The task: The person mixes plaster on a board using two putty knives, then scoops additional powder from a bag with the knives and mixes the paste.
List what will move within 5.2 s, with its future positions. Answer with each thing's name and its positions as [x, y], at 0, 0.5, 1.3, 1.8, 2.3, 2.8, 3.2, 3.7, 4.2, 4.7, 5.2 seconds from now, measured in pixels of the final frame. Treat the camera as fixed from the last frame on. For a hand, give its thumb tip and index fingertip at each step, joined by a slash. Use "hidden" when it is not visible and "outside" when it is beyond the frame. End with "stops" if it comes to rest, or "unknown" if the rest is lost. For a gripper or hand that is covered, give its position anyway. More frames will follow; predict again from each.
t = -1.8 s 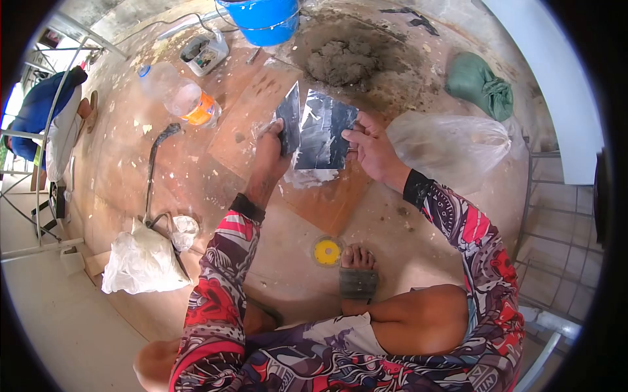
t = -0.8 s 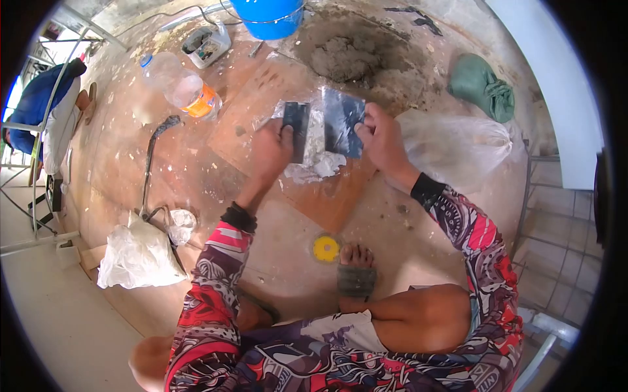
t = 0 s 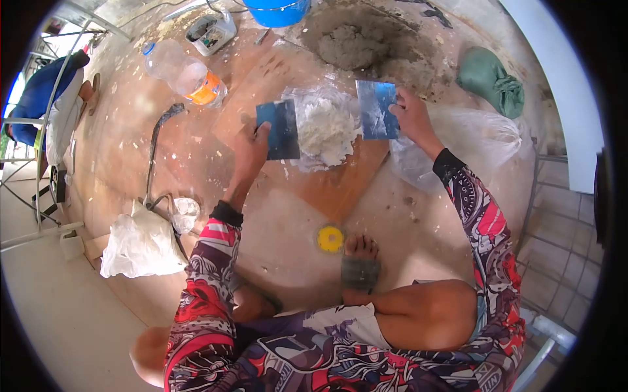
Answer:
dark steel putty knife: [278, 129] [247, 136] [84, 245] [102, 269] [128, 255] [127, 258] [126, 249] [131, 244] [134, 257] [131, 265] [116, 263]
plaster-smeared steel putty knife: [378, 110] [364, 120] [145, 209] [151, 249] [160, 248] [165, 250] [163, 261] [159, 261] [158, 258] [151, 252] [147, 233]
left hand: [265, 123]/[263, 131] [232, 133]/[227, 125] [81, 251]/[80, 245] [102, 274]/[101, 268] [127, 265]/[123, 259] [126, 271]/[123, 261] [126, 260]/[125, 256] [127, 247]/[129, 250] [130, 259]/[134, 257] [126, 267]/[128, 262] [111, 265]/[111, 266]
right hand: [391, 107]/[391, 94] [378, 111]/[373, 108] [139, 192]/[140, 185] [144, 243]/[146, 247] [151, 245]/[153, 244] [158, 246]/[160, 246] [156, 255]/[158, 254] [153, 254]/[156, 254] [152, 248]/[155, 250] [145, 243]/[148, 242] [143, 223]/[144, 221]

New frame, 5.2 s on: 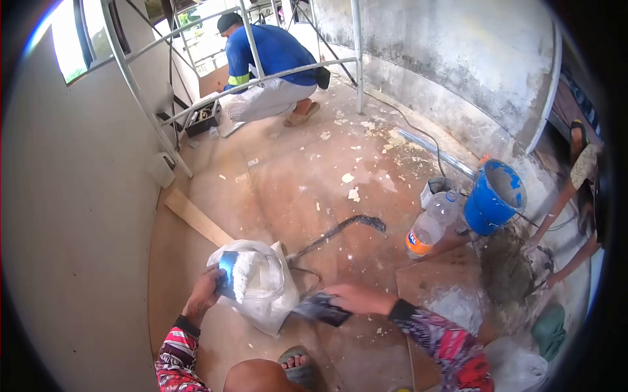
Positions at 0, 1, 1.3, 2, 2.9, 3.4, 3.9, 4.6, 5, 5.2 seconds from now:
dark steel putty knife: [233, 275] [449, 308] [452, 314] [457, 307] [465, 317] [442, 312] [451, 310] [459, 314] [454, 315] [440, 308]
plaster-smeared steel putty knife: [323, 309] [492, 350] [486, 351] [477, 346] [477, 344] [475, 344] [472, 343] [474, 342] stops
mound of white plaster: [455, 310] [455, 310] [457, 326] [455, 324] [457, 325] [449, 325] [452, 322] [456, 324] [457, 324] [450, 322]
left hand: [224, 270]/[225, 271] [450, 298]/[450, 295] [455, 309]/[456, 307] [456, 304]/[452, 305] [467, 311]/[463, 313] [430, 308]/[433, 303] [449, 304]/[446, 301] [457, 307]/[452, 307] [452, 311]/[447, 309] [439, 303]/[432, 296]
right hand: [332, 301]/[328, 298] [504, 348]/[502, 346] [493, 353]/[492, 352] [485, 345]/[487, 338] [485, 344]/[484, 341] [482, 346]/[482, 338] [483, 346]/[483, 343] [484, 345]/[484, 343] [485, 345]/[485, 340] [486, 343]/[488, 332]

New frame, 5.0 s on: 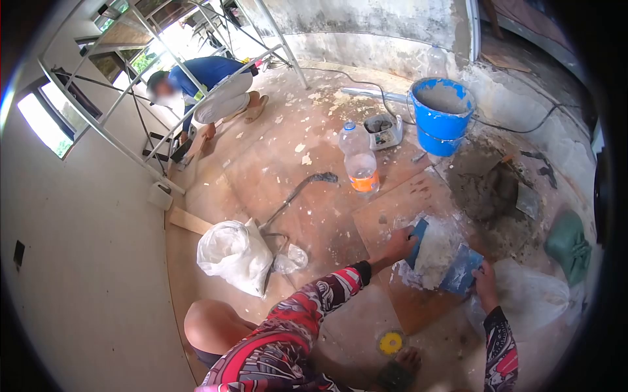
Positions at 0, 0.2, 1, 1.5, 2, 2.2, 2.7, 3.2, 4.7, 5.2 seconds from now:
dark steel putty knife: [420, 243] [414, 241] [430, 247] [432, 244] [416, 237] [419, 239] [437, 221] [430, 222] [434, 249] [436, 252]
plaster-smeared steel putty knife: [461, 270] [463, 270] [469, 272] [468, 272] [467, 271] [467, 271] [468, 269] [468, 266] [447, 243] [465, 239]
mound of white plaster: [439, 254] [436, 253] [455, 260] [458, 260] [452, 259] [452, 258] [455, 260] [451, 258] [463, 253] [463, 253]
left hand: [414, 238]/[410, 237] [410, 235]/[403, 230] [427, 240]/[422, 242] [429, 238]/[425, 242] [411, 233]/[407, 238] [413, 234]/[410, 237] [431, 222]/[428, 221] [423, 227]/[421, 224] [433, 259]/[434, 261] [429, 260]/[424, 264]
right hand: [474, 271]/[474, 266] [473, 269]/[474, 256] [478, 271]/[479, 270] [478, 271]/[479, 269] [477, 270]/[477, 268] [477, 271]/[477, 269] [479, 269]/[478, 269] [478, 264]/[480, 263] [445, 265]/[450, 261] [464, 257]/[469, 255]

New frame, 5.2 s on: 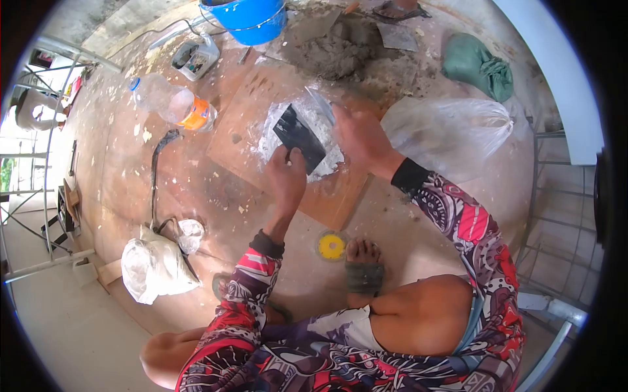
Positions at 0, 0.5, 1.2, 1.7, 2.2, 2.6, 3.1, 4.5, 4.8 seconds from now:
dark steel putty knife: [299, 138] [306, 134] [288, 145] [255, 143] [274, 130] [292, 130] [285, 130] [303, 149] [295, 147]
plaster-smeared steel putty knife: [322, 106] [323, 121] [318, 137] [319, 147] [336, 109] [297, 125] [341, 114] [299, 132] [332, 119]
mound of white plaster: [310, 137] [310, 137] [310, 137] [310, 137] [310, 137] [310, 137] [302, 140] [289, 133] [289, 133]
left hand: [296, 152]/[294, 159] [303, 150]/[300, 152] [262, 162]/[272, 150] [252, 155]/[262, 146] [264, 135]/[263, 138] [294, 140]/[293, 139] [277, 152]/[278, 140] [302, 171]/[316, 159] [273, 160]/[286, 148]
right hand: [334, 126]/[338, 121] [332, 137]/[330, 126] [349, 146]/[336, 136] [349, 159]/[334, 151] [356, 120]/[360, 119] [318, 150]/[313, 132] [359, 115]/[364, 115] [319, 142]/[314, 134] [358, 125]/[352, 120]

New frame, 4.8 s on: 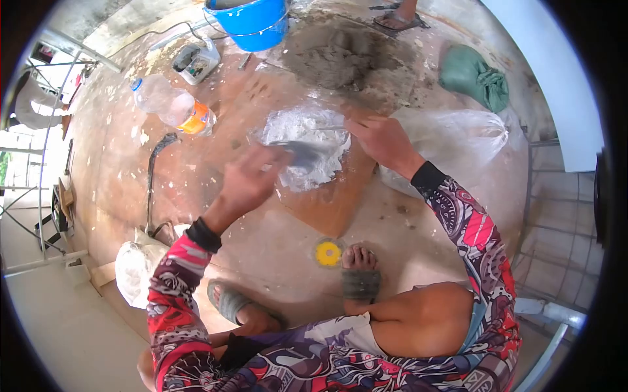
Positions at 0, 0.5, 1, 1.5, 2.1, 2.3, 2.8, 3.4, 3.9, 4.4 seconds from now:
dark steel putty knife: [297, 154] [294, 147] [282, 127] [251, 165] [292, 155] [291, 125] [281, 124] [270, 124] [263, 123] [256, 123]
plaster-smeared steel putty knife: [334, 127] [340, 135] [335, 114] [373, 120] [371, 119] [372, 116] [368, 118] [371, 120] [366, 121] [369, 128]
mound of white plaster: [307, 144] [307, 144] [307, 144] [307, 144] [317, 135] [327, 137] [325, 135] [314, 137] [308, 134] [308, 138]
left hand: [275, 167]/[288, 155] [266, 160]/[272, 151] [269, 134]/[269, 131] [245, 168]/[247, 165] [290, 154]/[290, 160] [288, 136]/[283, 139] [294, 155]/[295, 154] [269, 115]/[270, 116] [278, 146]/[282, 142] [250, 113]/[249, 113]
right hand: [358, 133]/[353, 128] [366, 148]/[352, 139] [365, 127]/[361, 120] [388, 119]/[388, 115] [385, 118]/[386, 117] [385, 115]/[390, 118] [383, 117]/[391, 119] [384, 119]/[392, 121] [379, 121]/[387, 123] [383, 125]/[391, 126]

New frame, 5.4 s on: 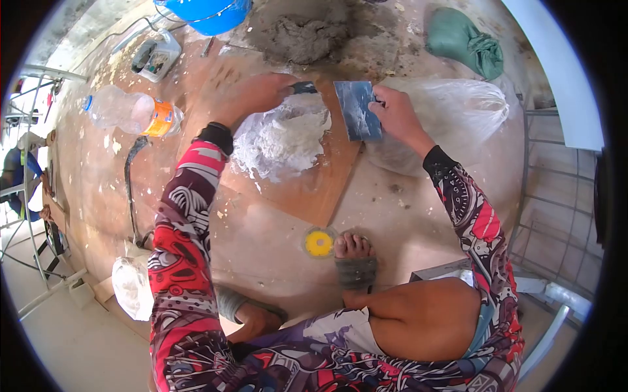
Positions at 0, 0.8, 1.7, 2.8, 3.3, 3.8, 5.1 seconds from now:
dark steel putty knife: [302, 89] [231, 143] [295, 138] [289, 139] [256, 175] [283, 139] [243, 167]
plaster-smeared steel putty knife: [357, 110] [346, 123] [349, 119] [349, 136] [339, 140] [312, 124] [328, 143]
left hand: [289, 92]/[292, 88] [221, 145]/[221, 144] [277, 151]/[291, 141] [265, 144]/[281, 137] [248, 175]/[253, 183] [272, 156]/[278, 144] [235, 164]/[239, 168]
right hand: [372, 105]/[371, 96] [357, 116]/[364, 113] [363, 111]/[361, 103] [360, 127]/[362, 119] [349, 133]/[347, 122] [314, 109]/[318, 107] [338, 133]/[337, 117]

